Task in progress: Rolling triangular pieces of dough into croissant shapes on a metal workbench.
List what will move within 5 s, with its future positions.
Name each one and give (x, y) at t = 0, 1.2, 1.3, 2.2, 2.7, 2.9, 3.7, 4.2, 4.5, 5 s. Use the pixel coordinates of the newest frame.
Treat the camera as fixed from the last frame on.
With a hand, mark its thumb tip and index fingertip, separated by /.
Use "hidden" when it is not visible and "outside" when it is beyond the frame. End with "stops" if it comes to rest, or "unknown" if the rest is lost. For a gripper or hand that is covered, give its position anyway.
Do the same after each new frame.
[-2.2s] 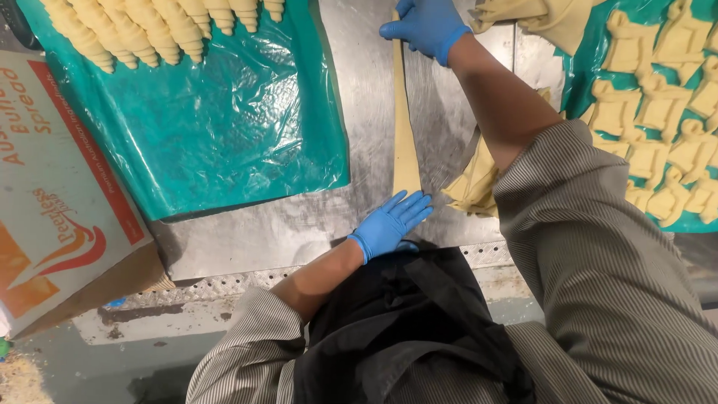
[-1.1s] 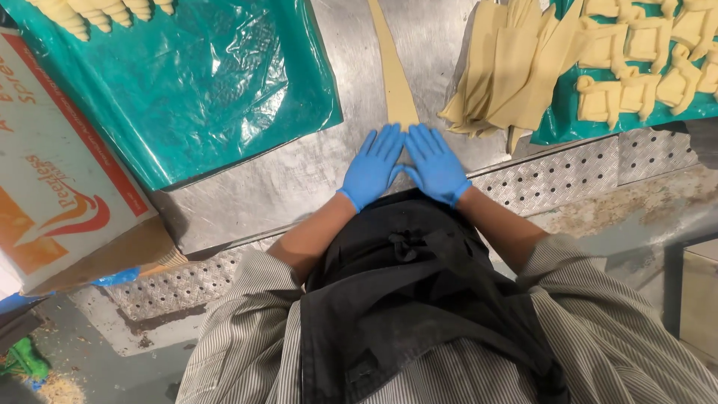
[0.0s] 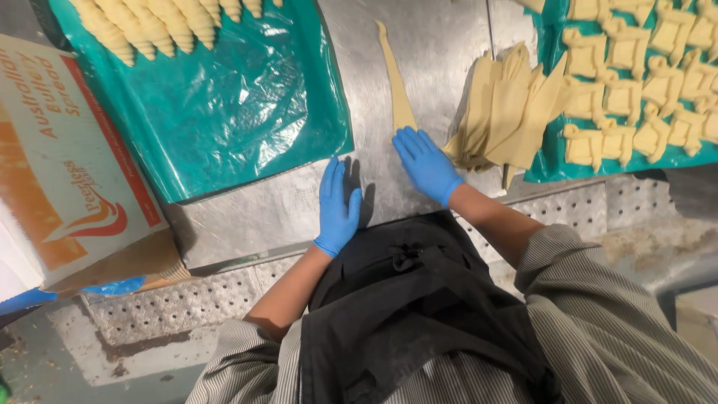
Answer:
dough triangle for croissant: (401, 103) (468, 213) (467, 226) (588, 283) (594, 298) (598, 306) (529, 261) (385, 185) (271, 133) outside
left hand: (358, 190)/(341, 162) (423, 221)/(419, 212) (435, 227)/(432, 216) (528, 261)/(527, 244) (527, 278)/(523, 260) (522, 280)/(517, 266) (487, 258)/(489, 239) (354, 182)/(358, 170) (263, 130)/(253, 112) (174, 122)/(185, 114)
right hand: (405, 168)/(396, 140) (479, 207)/(450, 184) (478, 218)/(450, 194) (592, 283)/(552, 234) (597, 299)/(559, 244) (600, 301)/(555, 249) (522, 258)/(496, 215) (400, 189)/(375, 156) (290, 136)/(268, 109) outside

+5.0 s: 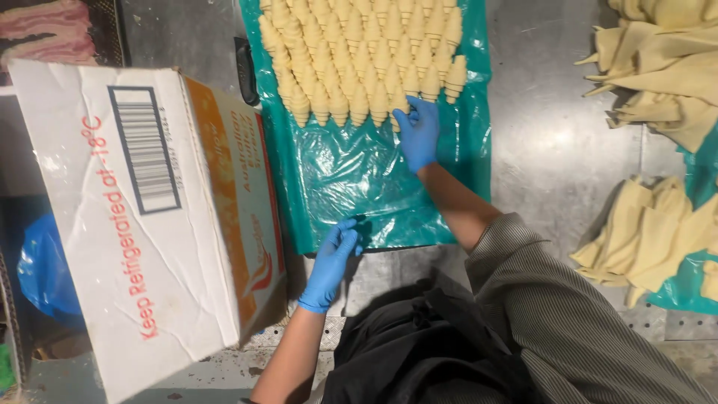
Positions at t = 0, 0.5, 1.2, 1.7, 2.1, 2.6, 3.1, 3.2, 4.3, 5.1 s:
left hand: (355, 233)/(358, 222) (334, 202)/(352, 203) (520, 266)/(520, 251) (537, 289)/(535, 269) (521, 283)/(518, 266) (532, 287)/(529, 270) (541, 291)/(536, 274) (537, 289)/(532, 273) (485, 241)/(485, 228) (492, 236)/(492, 223)
right hand: (396, 113)/(408, 98) (363, 167)/(378, 118) (585, 281)/(601, 274) (519, 290)/(553, 268) (532, 275)/(551, 261) (536, 270)/(554, 255) (530, 269)/(547, 238) (533, 266)/(546, 238) (557, 261)/(553, 246) (567, 259)/(555, 242)

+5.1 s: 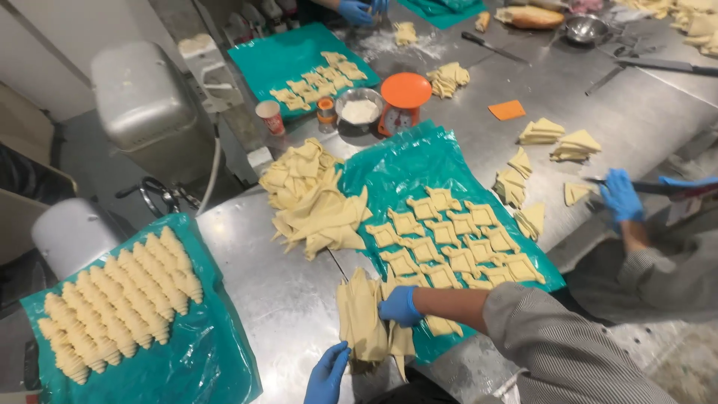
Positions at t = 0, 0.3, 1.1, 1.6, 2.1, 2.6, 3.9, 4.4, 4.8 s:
dough triangle for croissant: hidden hidden hidden (360, 320) (362, 324) (294, 313) (311, 385) (310, 353) (305, 349)
stack of dough triangles: (368, 320) (368, 323) (354, 323) (354, 303) (360, 295) (355, 306) (335, 291) stops
left hand: (345, 354)/(346, 345) (343, 356)/(344, 348) (343, 328)/(346, 320) (361, 338)/(354, 319) (351, 321)/(353, 314) (297, 306)/(302, 300) outside/(294, 403) outside/(347, 379) outside/(345, 383)
right hand: (401, 324)/(388, 320) (407, 333)/(400, 329) (357, 322)/(349, 305) (359, 323)/(351, 312) (378, 300)/(370, 296) (362, 280)/(365, 251) (305, 370)/(301, 370) (292, 319)/(292, 323) (278, 290)/(282, 289)

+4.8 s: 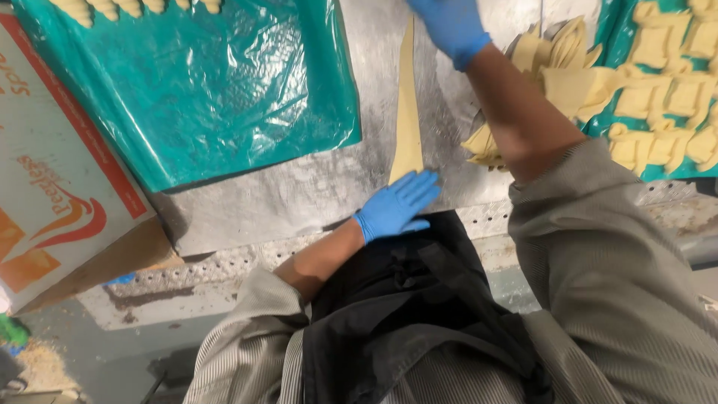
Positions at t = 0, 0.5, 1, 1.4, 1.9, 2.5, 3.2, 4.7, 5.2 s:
dough triangle for croissant: (407, 123) (411, 137) (406, 137) (403, 128) (404, 129) (405, 113) (393, 110) (548, 255) (544, 258)
left hand: (426, 223)/(433, 182) (399, 197)/(401, 182) (394, 200)/(398, 190) (400, 213)/(405, 180) (394, 198)/(402, 173) (372, 192)/(357, 161) (381, 177)/(363, 144) (478, 242)/(480, 221) (463, 237)/(465, 218)
right hand: (407, 3)/outside (419, 199)/(419, 183) (427, 201)/(418, 185) (407, 209)/(411, 177) (408, 208)/(413, 173) (398, 187)/(398, 151) (401, 135)/(396, 110) (574, 273)/(531, 215) (561, 271)/(519, 215)

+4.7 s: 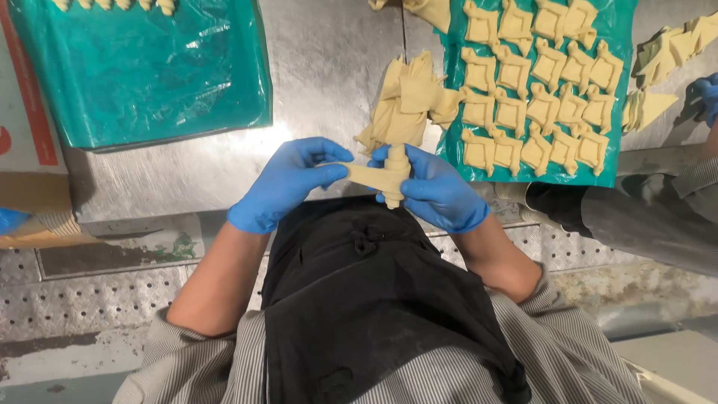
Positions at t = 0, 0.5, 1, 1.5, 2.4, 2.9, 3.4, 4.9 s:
dough triangle for croissant: (388, 177) (387, 182) (383, 178) (362, 164) (224, 24) (228, 19) hidden hidden
left hand: (340, 176)/(345, 164) (329, 174)/(334, 163) (341, 171)/(349, 162) (335, 159)/(341, 151) (221, 49)/(183, 28) (239, 71)/(227, 35) (313, 142)/(298, 109) (436, 126)/(426, 130)
right hand: (406, 189)/(381, 156) (398, 189)/(374, 158) (395, 182)/(371, 156) (377, 167)/(357, 147) (238, 34)/(240, 21) (255, 79)/(257, 58) (455, 147)/(468, 132) (593, 128)/(591, 126)

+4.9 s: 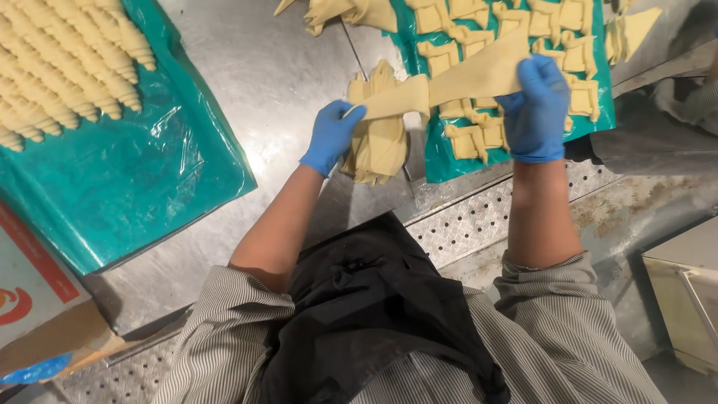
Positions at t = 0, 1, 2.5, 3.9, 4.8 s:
dough triangle for croissant: (485, 72) (309, 199) (295, 155) (298, 160) (292, 144)
dough triangle for croissant: (395, 100) (355, 103) stops
left hand: (367, 110)/(360, 116) (271, 183)/(318, 180) (335, 232)/(324, 194) (321, 225)/(308, 197) (286, 202)/(265, 177)
right hand: (524, 62)/(523, 60) (319, 149)/(305, 161) unknown

